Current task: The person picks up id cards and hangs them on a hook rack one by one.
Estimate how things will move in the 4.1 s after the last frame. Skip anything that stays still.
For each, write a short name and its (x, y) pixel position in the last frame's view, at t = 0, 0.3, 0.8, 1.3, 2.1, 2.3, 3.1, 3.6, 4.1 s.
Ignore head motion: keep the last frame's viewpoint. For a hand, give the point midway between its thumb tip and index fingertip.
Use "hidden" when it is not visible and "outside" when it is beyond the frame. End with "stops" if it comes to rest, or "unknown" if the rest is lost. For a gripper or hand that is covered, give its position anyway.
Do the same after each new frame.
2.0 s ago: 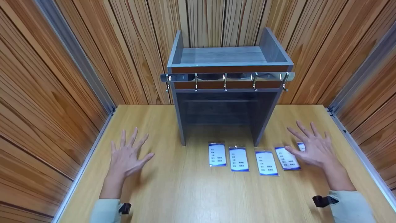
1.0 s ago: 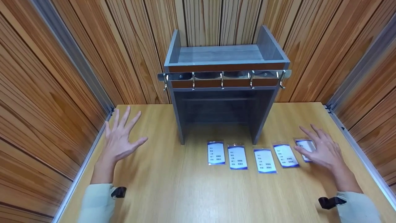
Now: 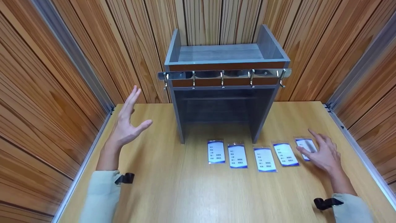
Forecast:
left hand: (149, 106) (151, 102) (153, 93) (155, 86) (161, 75) (164, 72) (171, 68) (174, 68) unknown
right hand: (307, 138) (306, 140) (306, 141) (306, 141) (305, 143) (304, 144) (304, 144) (303, 144) (301, 145)

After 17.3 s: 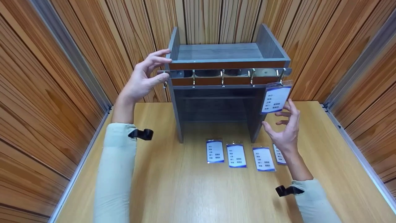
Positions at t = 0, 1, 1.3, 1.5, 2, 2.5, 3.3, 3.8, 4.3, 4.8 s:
right hand: (279, 113) (291, 128) (294, 129) (292, 130) (284, 137) (279, 141) stops

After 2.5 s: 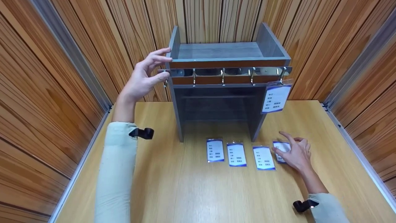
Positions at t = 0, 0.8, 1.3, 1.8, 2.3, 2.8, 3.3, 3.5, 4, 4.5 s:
blue and white ID card: (283, 152) (283, 152) (281, 151) (278, 146) (280, 146) (279, 144) (275, 144) (272, 144) (264, 143) (261, 141)
right hand: (279, 140) (280, 142) (280, 142) (278, 141) (280, 140) (279, 139) (275, 140) (273, 139) (264, 139) (260, 138)

